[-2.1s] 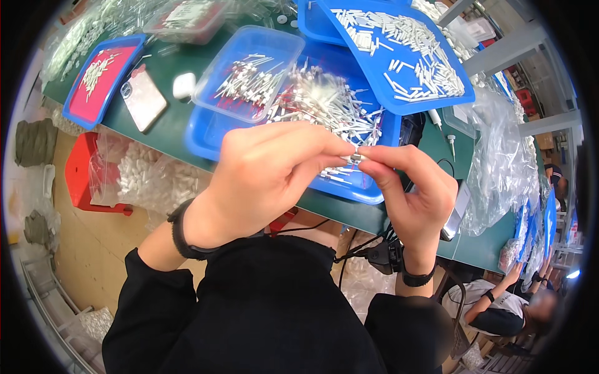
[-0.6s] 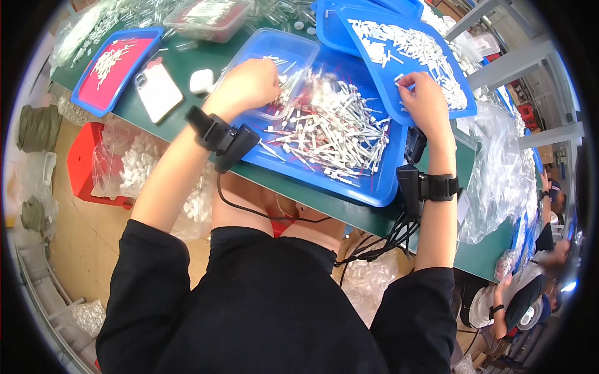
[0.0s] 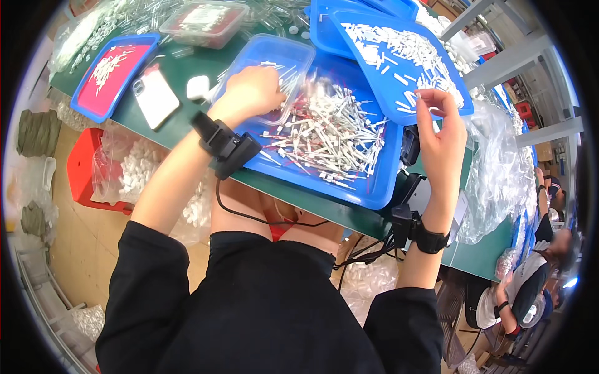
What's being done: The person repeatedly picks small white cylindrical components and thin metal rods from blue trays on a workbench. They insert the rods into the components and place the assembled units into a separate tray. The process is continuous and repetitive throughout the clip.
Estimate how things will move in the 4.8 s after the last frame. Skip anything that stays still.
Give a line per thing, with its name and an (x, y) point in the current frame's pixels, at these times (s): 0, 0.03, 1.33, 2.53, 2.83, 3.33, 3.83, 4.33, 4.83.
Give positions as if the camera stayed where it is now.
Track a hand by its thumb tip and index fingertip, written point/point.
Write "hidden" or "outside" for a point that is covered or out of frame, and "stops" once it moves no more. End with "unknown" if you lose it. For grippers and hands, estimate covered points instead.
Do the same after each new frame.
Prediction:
small white tube: (417, 94) (417, 96) (390, 160) hidden hidden hidden hidden hidden hidden
small white tube: hidden hidden hidden hidden (406, 92) (417, 78) (406, 120) (409, 126) (396, 135)
thin rod with white cap: hidden hidden hidden hidden hidden hidden (378, 110) (385, 116) (362, 119)
left hand: (272, 97)/(268, 96) (273, 97)/(268, 96) (349, 167)/(371, 155) (281, 79)/(279, 71) (283, 73)/(281, 69) (281, 73)/(276, 71) (341, 98)/(358, 94) (345, 106)/(365, 104) (345, 128)/(364, 110)
right hand: (420, 101)/(422, 95) (421, 105)/(423, 97) (397, 164)/(399, 154) (403, 106)/(409, 94) (406, 93)/(408, 88) (420, 83)/(423, 80) (415, 130)/(409, 116) (414, 136)/(407, 122) (398, 142)/(399, 133)

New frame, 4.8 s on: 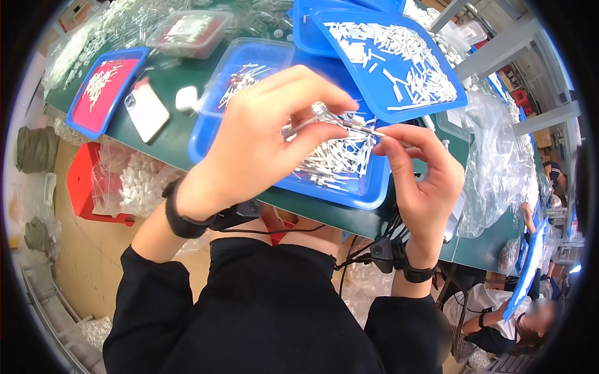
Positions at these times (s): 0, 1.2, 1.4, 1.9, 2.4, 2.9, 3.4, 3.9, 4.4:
small white tube: (379, 135) (370, 163) (361, 160) hidden hidden hidden hidden hidden hidden
thin rod with white cap: (342, 122) (358, 156) (352, 155) (335, 99) (329, 106) hidden hidden hidden hidden
thin rod with white cap: (299, 126) (303, 152) (301, 151) (255, 85) (271, 97) (286, 109) (300, 121) (305, 122) (298, 101)
small white tube: hidden hidden hidden hidden hidden hidden hidden (401, 81) (389, 73)
left hand: (326, 132)/(343, 112) (329, 155)/(340, 147) (329, 153)/(338, 147) (270, 93)/(276, 77) (300, 132)/(314, 102) (313, 131)/(323, 87) (297, 130)/(301, 116) (300, 128)/(308, 114) (294, 110)/(297, 96)
right hand: (382, 141)/(383, 132) (372, 165)/(384, 157) (363, 165)/(373, 154) (344, 107)/(349, 104) (319, 117)/(320, 131) (326, 121)/(325, 133) (389, 75)/(393, 74) (405, 83)/(406, 79) (396, 80)/(397, 67)

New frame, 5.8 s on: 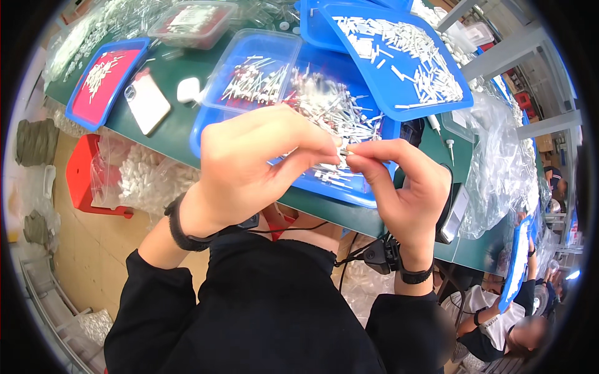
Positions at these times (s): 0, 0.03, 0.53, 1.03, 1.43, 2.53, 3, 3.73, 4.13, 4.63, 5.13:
thin rod with white cap: (340, 150) (339, 150) (334, 126) hidden hidden hidden hidden hidden hidden hidden hidden
small white tube: (349, 152) (349, 153) (352, 134) hidden hidden hidden hidden hidden hidden hidden hidden
small white tube: hidden hidden hidden hidden hidden (388, 124) (382, 139) (367, 146) (351, 148) hidden hidden
thin rod with white cap: hidden hidden hidden hidden hidden (360, 117) (359, 131) (353, 143) (341, 146) hidden hidden
left hand: (316, 146)/(325, 142) (316, 147)/(326, 144) (303, 122)/(310, 115) (289, 74)/(301, 57) (263, 83)/(259, 77) (320, 114)/(349, 108) (312, 123)/(341, 119) (329, 137)/(346, 130) (321, 138)/(338, 130) (263, 88)/(260, 79) (263, 90)/(258, 83)
right hand: (353, 160)/(358, 152) (353, 163)/(358, 153) (364, 143)/(366, 134) (311, 150)/(311, 147) (304, 149)/(304, 149) (390, 133)/(384, 119) (389, 146)/(386, 132) (374, 147)/(380, 143) (350, 157)/(358, 133) (391, 82)/(390, 70) (395, 74)/(392, 64)

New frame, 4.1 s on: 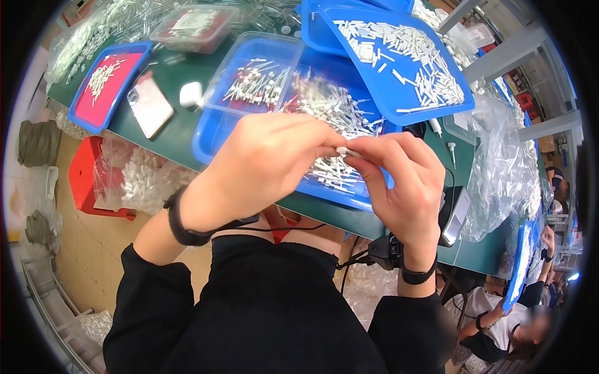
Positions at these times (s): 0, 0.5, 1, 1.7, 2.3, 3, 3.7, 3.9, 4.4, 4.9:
small white tube: hidden hidden (394, 69) (401, 76) (411, 119) (386, 136) (362, 142) (354, 149) hidden hidden
thin rod with white cap: hidden hidden hidden hidden (375, 113) (364, 132) (345, 138) (344, 144) hidden hidden
left hand: (322, 143)/(339, 135) (264, 92)/(262, 83) (264, 93)/(260, 87) (269, 56)/(279, 48) (319, 109)/(354, 104) (326, 132)/(357, 124) (329, 137)/(333, 129) (329, 141)/(331, 135) (303, 95)/(307, 81) (264, 99)/(260, 92)
right hand: (351, 161)/(359, 137) (392, 85)/(391, 73) (396, 77)/(393, 67) (408, 82)/(408, 66) (400, 124)/(412, 103) (378, 138)/(383, 125) (370, 147)/(377, 140) (358, 156)/(366, 144) (349, 121)/(371, 90) (388, 81)/(385, 73)

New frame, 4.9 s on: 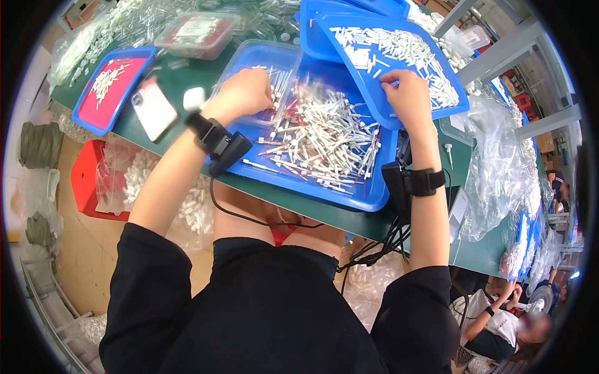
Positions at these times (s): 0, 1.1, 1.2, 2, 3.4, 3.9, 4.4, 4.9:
small white tube: (391, 84) (378, 116) (378, 116) (381, 142) (355, 148) (341, 144) hidden hidden
thin rod with white cap: hidden (339, 111) (339, 112) (357, 136) (341, 146) (332, 141) hidden hidden
left hand: (266, 104)/(262, 98) (312, 112)/(309, 113) (315, 117)/(313, 115) (328, 135)/(343, 125) (321, 145)/(326, 139) (318, 141)/(321, 134) (260, 95)/(257, 86) (275, 87)/(264, 89)
right hand: (385, 86)/(383, 78) (366, 122)/(356, 105) (367, 122)/(358, 108) (385, 149)/(390, 138) (362, 150)/(363, 142) (344, 153)/(345, 138) (372, 82)/(374, 74) (379, 77)/(382, 75)

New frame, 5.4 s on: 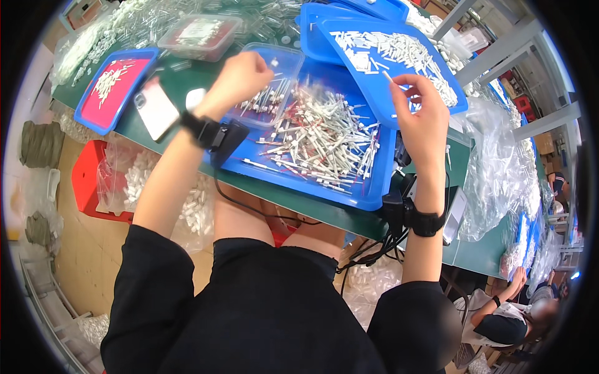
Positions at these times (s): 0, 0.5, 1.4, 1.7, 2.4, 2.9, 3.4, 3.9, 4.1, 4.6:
small white tube: (387, 77) (369, 129) (365, 147) (358, 150) hidden hidden hidden hidden hidden hidden
thin rod with white cap: (273, 64) (312, 97) (339, 140) (343, 148) hidden hidden hidden hidden hidden hidden
small white tube: hidden hidden hidden hidden hidden (374, 80) (405, 78) (359, 123) (365, 128) (370, 140)
thin rod with white cap: hidden hidden hidden hidden hidden hidden (277, 58) (326, 87) (329, 97) (327, 109)
left hand: (267, 72)/(260, 69) (323, 102)/(321, 90) (321, 143)/(333, 132) (324, 149)/(336, 138) (313, 110)/(316, 87) (259, 100)/(260, 92) (262, 62)/(262, 63) (338, 107)/(342, 98) (342, 115)/(345, 102) (346, 131)/(340, 113)
right hand: (395, 87)/(398, 84) (374, 138)/(370, 125) (366, 154)/(372, 144) (356, 158)/(363, 146) (382, 96)/(399, 73) (382, 84)/(380, 78) (407, 88)/(404, 78) (363, 133)/(357, 119) (370, 141)/(360, 128) (384, 145)/(363, 137)

